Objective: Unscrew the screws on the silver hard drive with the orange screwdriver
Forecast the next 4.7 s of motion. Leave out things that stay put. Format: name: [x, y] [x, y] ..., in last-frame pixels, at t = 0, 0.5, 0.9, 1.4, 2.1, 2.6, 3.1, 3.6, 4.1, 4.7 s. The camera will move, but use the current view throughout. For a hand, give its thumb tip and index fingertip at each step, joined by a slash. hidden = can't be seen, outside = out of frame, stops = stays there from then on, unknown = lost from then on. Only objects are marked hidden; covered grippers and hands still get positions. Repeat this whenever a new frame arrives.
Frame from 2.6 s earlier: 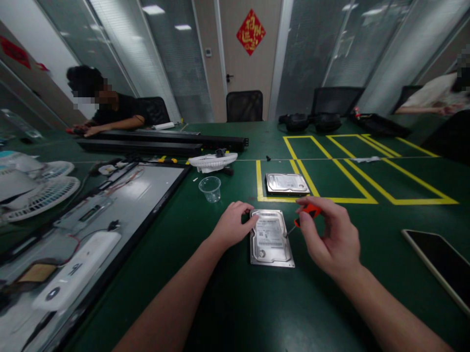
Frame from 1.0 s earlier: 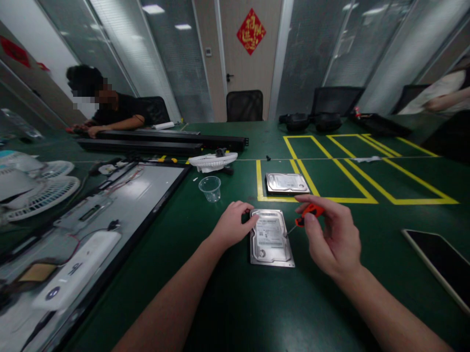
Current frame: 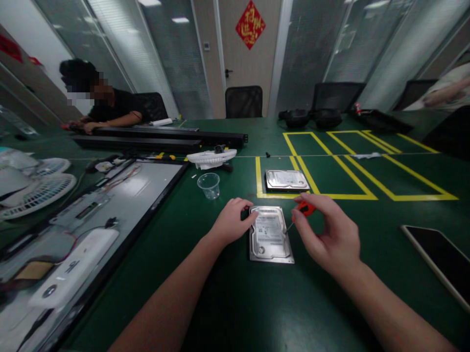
right hand: [296, 216]/[299, 195] [297, 217]/[301, 195] [299, 217]/[306, 193] [295, 216]/[304, 195] [296, 215]/[303, 197] [296, 218]/[306, 195] [302, 218]/[310, 193] [299, 217]/[304, 194] stops

